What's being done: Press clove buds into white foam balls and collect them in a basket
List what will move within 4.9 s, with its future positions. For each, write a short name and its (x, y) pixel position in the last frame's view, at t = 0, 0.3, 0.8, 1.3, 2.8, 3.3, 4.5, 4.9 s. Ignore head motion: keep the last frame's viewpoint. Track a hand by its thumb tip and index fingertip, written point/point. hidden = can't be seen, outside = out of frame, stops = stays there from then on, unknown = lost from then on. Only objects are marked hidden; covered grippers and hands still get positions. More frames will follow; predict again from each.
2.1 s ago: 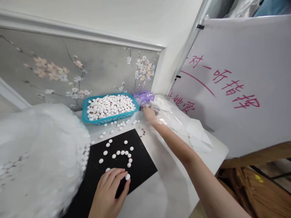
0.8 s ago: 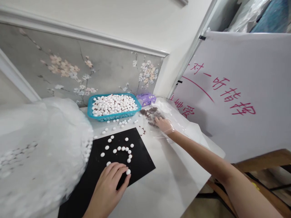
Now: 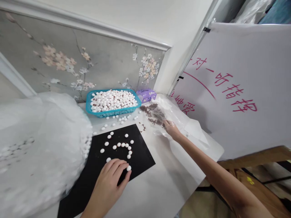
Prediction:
handful of brown clove buds: hidden (167, 144) (139, 149) (140, 151) stops
left hand: (128, 171)/(129, 167) (128, 172)/(130, 167) (127, 173)/(130, 169) (128, 172)/(131, 169) (131, 168)/(133, 163) (130, 170)/(131, 162) (131, 171)/(133, 164) (131, 169)/(135, 162)
right hand: (163, 119)/(163, 126) (166, 135)/(168, 145) (138, 150)/(140, 149) (146, 145)/(144, 148) (135, 161)/(136, 167) (134, 163)/(136, 169) (134, 167)/(136, 169) (134, 167)/(135, 168)

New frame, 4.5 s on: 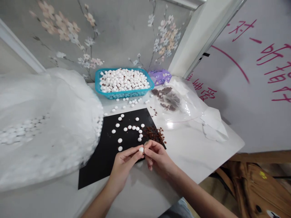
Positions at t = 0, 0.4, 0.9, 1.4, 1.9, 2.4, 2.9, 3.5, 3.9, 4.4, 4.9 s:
white foam ball: (141, 150) (141, 149) (141, 150) (137, 146) (139, 149) (139, 149) (147, 150) (135, 150) stops
left hand: (141, 152)/(143, 146) (142, 151)/(145, 145) (143, 153)/(147, 151) (137, 147)/(142, 145) (139, 150)/(142, 153) (140, 151)/(143, 151) (145, 155)/(148, 155) (101, 138)/(108, 142) (121, 140)/(117, 129) (121, 140)/(120, 132) (113, 137)/(113, 131)
right hand: (145, 149)/(146, 151) (144, 149)/(145, 150) (144, 149)/(146, 151) (143, 155)/(140, 151) (141, 153)/(142, 150) (140, 153)/(145, 156) (147, 153)/(149, 150) (143, 150)/(141, 141) (151, 131)/(148, 126) (137, 126)/(135, 127) (120, 117)/(115, 116)

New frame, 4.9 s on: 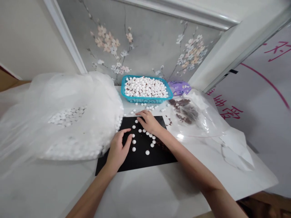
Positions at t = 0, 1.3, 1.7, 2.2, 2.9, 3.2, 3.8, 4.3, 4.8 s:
bunch of white foam balls: (143, 132) (145, 138) (145, 139) (145, 139) (144, 138) (144, 138) (143, 138) (134, 136) (131, 136)
left hand: (130, 135)/(131, 130) (147, 157)/(141, 129) (144, 151)/(140, 128) (145, 154)/(141, 129) (140, 146)/(136, 126) (140, 145)/(136, 126) (140, 145)/(136, 126) (135, 137)/(131, 124) (129, 133)/(127, 127)
right hand: (138, 118)/(134, 116) (155, 120)/(144, 124) (175, 136)/(162, 139) (170, 145)/(159, 141) (163, 149)/(158, 142) (161, 153)/(156, 143) (146, 158)/(151, 136) (132, 151)/(137, 130) (128, 142)/(130, 137)

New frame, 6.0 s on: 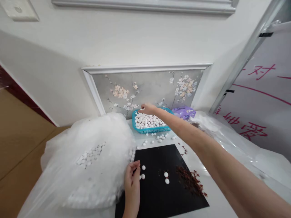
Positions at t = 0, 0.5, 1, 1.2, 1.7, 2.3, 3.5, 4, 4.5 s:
small handful of white foam balls: (166, 178) (166, 178) (168, 175) (167, 164) (164, 162) hidden (143, 119) hidden hidden
left hand: (140, 165)/(139, 163) (139, 165)/(139, 163) (140, 165)/(140, 162) (140, 165)/(140, 162) (138, 165)/(140, 164) (131, 167)/(133, 168) (132, 165)/(134, 167) stops
right hand: (139, 111)/(142, 111) (151, 111)/(153, 113) (164, 177)/(166, 174) (167, 166)/(164, 166) (161, 159)/(157, 162) (137, 170)/(139, 168) (140, 121)/(141, 117) (162, 110)/(164, 107) (171, 115)/(171, 116)

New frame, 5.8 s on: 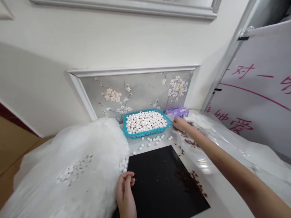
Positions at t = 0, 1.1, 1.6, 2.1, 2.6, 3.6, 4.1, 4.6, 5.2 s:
white foam ball: hidden (156, 170) (152, 173) (148, 171) (154, 175) (156, 177) (157, 177) (156, 178) (150, 174)
left hand: (130, 175)/(131, 175) (154, 180)/(153, 172) (153, 177)/(150, 173) (149, 175)/(146, 169) (155, 178)/(153, 172) (156, 179)/(155, 177) (157, 179)/(156, 177) (156, 181)/(155, 178) (151, 177)/(150, 175)
right hand: (170, 121)/(171, 120) (157, 175)/(155, 173) (163, 164)/(159, 161) (162, 165)/(159, 165) (162, 168)/(153, 161) (161, 182)/(157, 168) (159, 183)/(157, 174) (159, 184)/(159, 180) (161, 173)/(159, 176)

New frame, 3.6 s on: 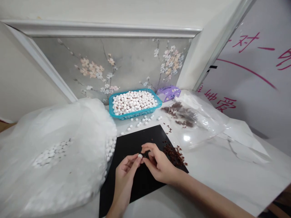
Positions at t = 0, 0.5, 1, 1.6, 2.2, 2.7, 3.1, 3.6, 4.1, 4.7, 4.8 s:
white foam ball: (140, 156) (141, 157) (140, 157) (135, 154) (139, 150) stops
white foam ball: hidden hidden hidden hidden hidden (140, 149) (146, 157) stops
left hand: (141, 158)/(141, 156) (141, 158)/(141, 156) (140, 159)/(141, 156) (136, 156)/(135, 154) (124, 140)/(129, 134) (140, 150)/(139, 146) (148, 158)/(147, 156) stops
right hand: (146, 160)/(142, 149) (144, 161)/(141, 153) (144, 162)/(143, 159) (147, 152)/(145, 154) (152, 145)/(151, 148) (159, 145)/(156, 147) (156, 151)/(152, 150) (153, 155)/(148, 156) (151, 163)/(148, 157) (151, 160)/(147, 158) (150, 160)/(146, 158)

